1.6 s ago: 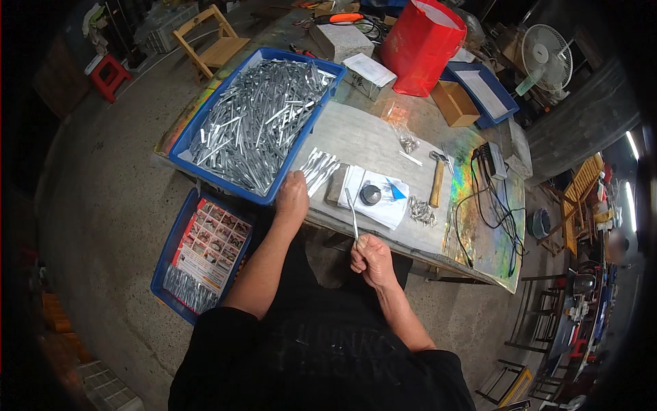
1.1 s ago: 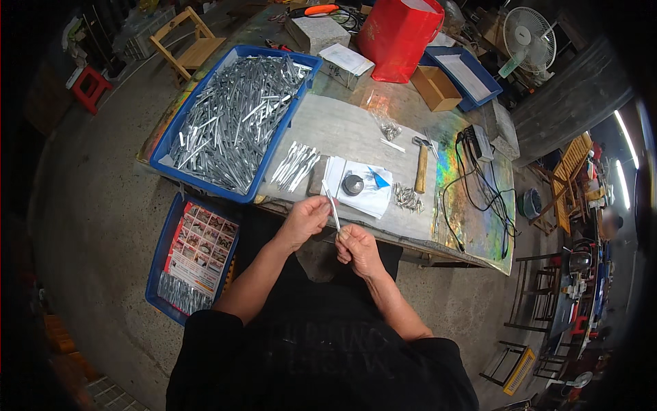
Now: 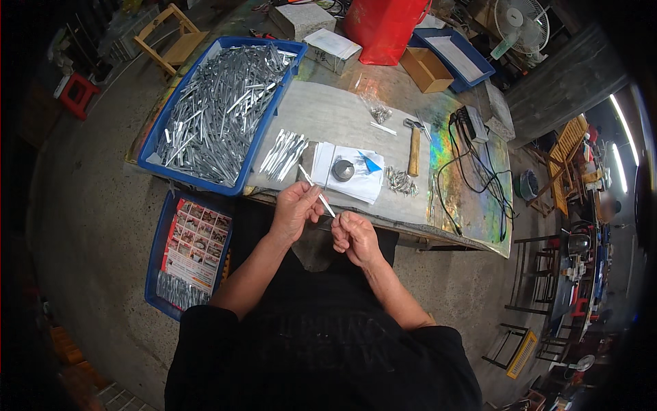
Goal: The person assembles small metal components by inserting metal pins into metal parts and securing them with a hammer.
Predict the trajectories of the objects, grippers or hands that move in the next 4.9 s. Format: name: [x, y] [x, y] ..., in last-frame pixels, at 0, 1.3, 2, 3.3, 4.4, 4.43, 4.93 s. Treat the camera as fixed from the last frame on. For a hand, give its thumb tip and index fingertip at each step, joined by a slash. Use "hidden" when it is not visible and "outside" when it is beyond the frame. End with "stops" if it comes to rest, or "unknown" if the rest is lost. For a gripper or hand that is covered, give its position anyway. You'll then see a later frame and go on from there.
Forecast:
flat silver metal strip: [318, 193] [327, 200] [315, 195] [344, 221] [347, 223] [346, 222] [347, 201]
slim silver metal strip with pin: [428, 199] [428, 199] [428, 199] [353, 221] [351, 222] [352, 221] [353, 201]
left hand: [317, 187]/[319, 194] [326, 195]/[325, 197] [320, 193]/[321, 196] [348, 224]/[353, 214] [350, 226]/[354, 221] [350, 225]/[354, 220] [356, 204]/[361, 202]
right hand: [345, 215]/[338, 224] [344, 219]/[340, 226] [415, 202]/[412, 203] [355, 218]/[352, 218] [353, 221]/[351, 222] [353, 219]/[351, 221] [357, 194]/[355, 198]

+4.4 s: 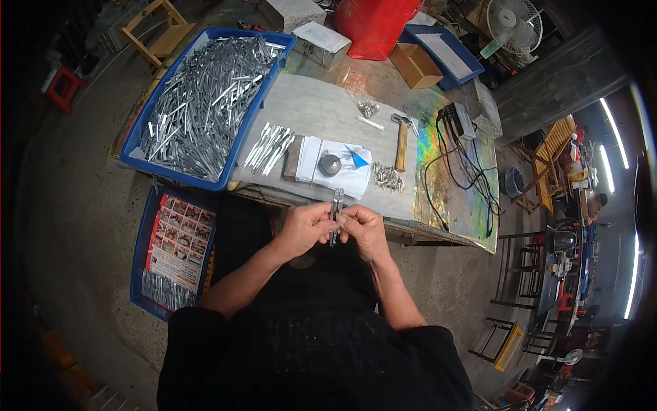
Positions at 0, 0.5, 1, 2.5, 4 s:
flat silver metal strip: [334, 218] [335, 197] [345, 188] [360, 190] [295, 164]
slim silver metal strip with pin: [340, 217] [341, 198] [353, 188] [370, 191] [422, 193]
left hand: [338, 221]/[341, 215] [344, 199]/[349, 197] [353, 191]/[358, 187] [369, 193]/[364, 196] [297, 178]/[300, 166]
right hand: [341, 215]/[339, 217] [345, 190]/[343, 194] [354, 183]/[351, 185] [369, 186]/[367, 189] [420, 188]/[422, 191]

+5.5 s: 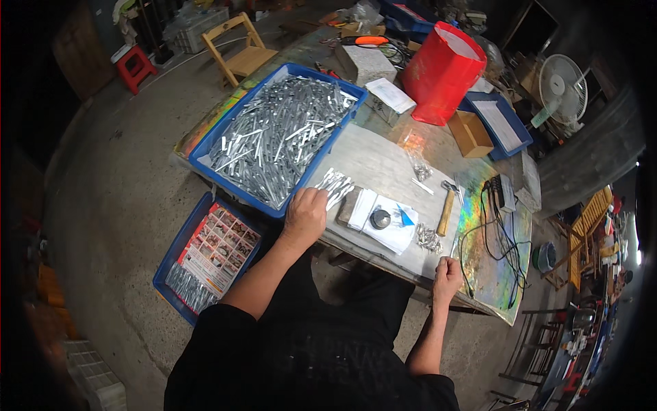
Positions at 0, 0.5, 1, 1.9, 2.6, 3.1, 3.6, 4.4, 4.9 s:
flat silver metal strip: hidden hidden [276, 159] [364, 258] [356, 268] [357, 267] [360, 251] [357, 247] [358, 245]
small metal pin: hidden hidden hidden hidden hidden hidden [427, 253] [370, 267] [373, 266]
left hand: [319, 202]/[323, 197] [261, 180]/[269, 177] [276, 165]/[276, 162] [358, 255]/[358, 254] [355, 275]/[355, 272] [355, 273]/[353, 274] [363, 259]/[364, 260] [358, 243]/[361, 246] [361, 248]/[363, 247]
right hand: [444, 258]/[441, 260] [431, 259]/[429, 260] [425, 260]/[422, 261] [385, 268]/[379, 273] [430, 257]/[432, 254] [429, 250]/[432, 251] [421, 255]/[422, 255] [372, 270]/[374, 263] [376, 265]/[382, 259]

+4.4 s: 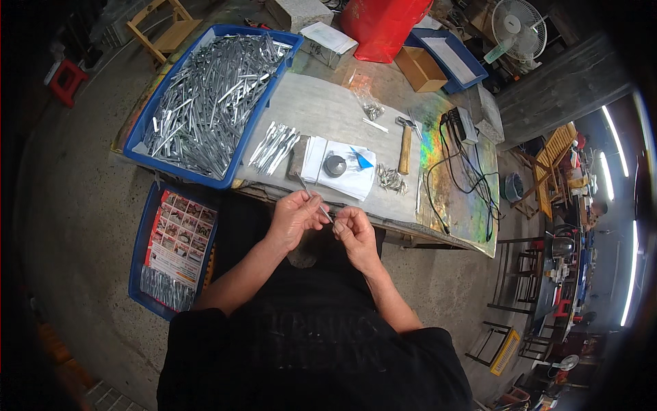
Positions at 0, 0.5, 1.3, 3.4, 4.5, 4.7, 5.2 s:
wooden-handled hammer: [406, 146] [406, 146] [406, 146] [406, 146] [409, 149] [419, 142] [399, 167]
flat silver metal strip: [316, 201] [316, 200] [313, 195] [320, 149] [340, 163] [342, 160] [346, 161]
left hand: [316, 198]/[320, 200] [320, 202]/[322, 201] [319, 196]/[321, 195] [328, 152]/[330, 155] [341, 167]/[339, 165] [341, 162]/[340, 161] [346, 163]/[345, 160]
right hand: [337, 223]/[338, 216] [340, 218]/[346, 210] [337, 209]/[343, 200] [356, 215]/[347, 217] [407, 155]/[416, 154] [415, 159]/[414, 152] [414, 200]/[418, 163]

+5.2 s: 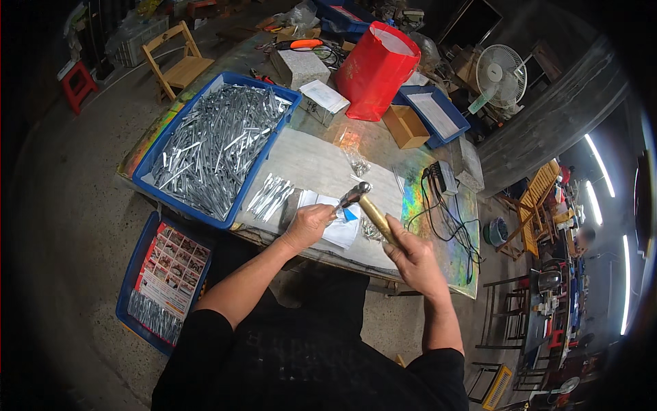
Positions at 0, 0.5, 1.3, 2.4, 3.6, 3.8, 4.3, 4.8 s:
wooden-handled hammer: [377, 218] [388, 210] [454, 206] [402, 209] [389, 202] stops
flat silver metal strip: [333, 213] [336, 212] [334, 212] [331, 208] [306, 200] [306, 201] [302, 210] [307, 223]
left hand: [333, 214]/[331, 212] [333, 216]/[333, 215] [333, 216]/[333, 214] [330, 213]/[328, 212] [311, 200]/[315, 204] [312, 203]/[315, 206] [308, 211]/[311, 215] [313, 224]/[315, 227]
right hand: [390, 246]/[394, 214] [405, 241]/[408, 210] [432, 246]/[443, 210] [401, 224]/[405, 207] [396, 215]/[398, 210] [383, 240]/[384, 237] [410, 255]/[410, 253] [398, 242]/[402, 245]

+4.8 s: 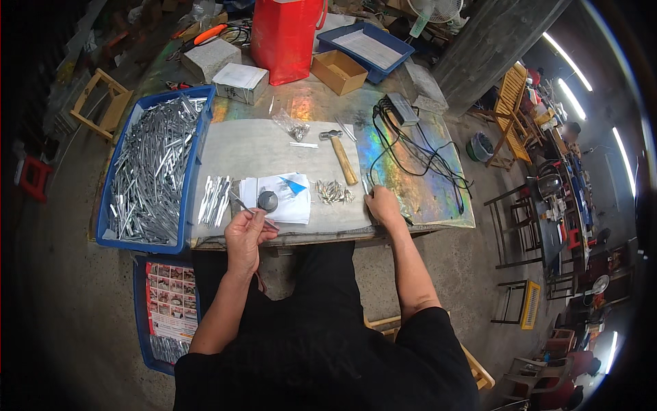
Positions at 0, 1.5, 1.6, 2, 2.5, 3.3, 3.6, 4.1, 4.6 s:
slim silver metal strip with pin: [366, 191] [293, 243] [293, 243] [291, 241] [287, 227] [289, 223] [288, 220] [293, 221] [318, 218]
flat silver metal strip: [255, 214] [297, 242] [297, 242] [293, 240] [286, 227] [289, 222] [289, 219] [293, 220] [287, 222]
left hand: [261, 213]/[265, 215] [302, 252]/[305, 238] [302, 252]/[305, 238] [299, 249]/[302, 236] [294, 232]/[299, 225] [296, 229]/[302, 219] [296, 226]/[302, 219] [301, 226]/[307, 219] [295, 235]/[299, 223]
right hand: [369, 195]/[375, 196] [303, 246]/[300, 245] [303, 246]/[300, 245] [300, 242]/[296, 244] [296, 224]/[292, 228] [297, 222]/[295, 224] [298, 220]/[296, 222] [303, 219]/[299, 221] [326, 216]/[323, 220]

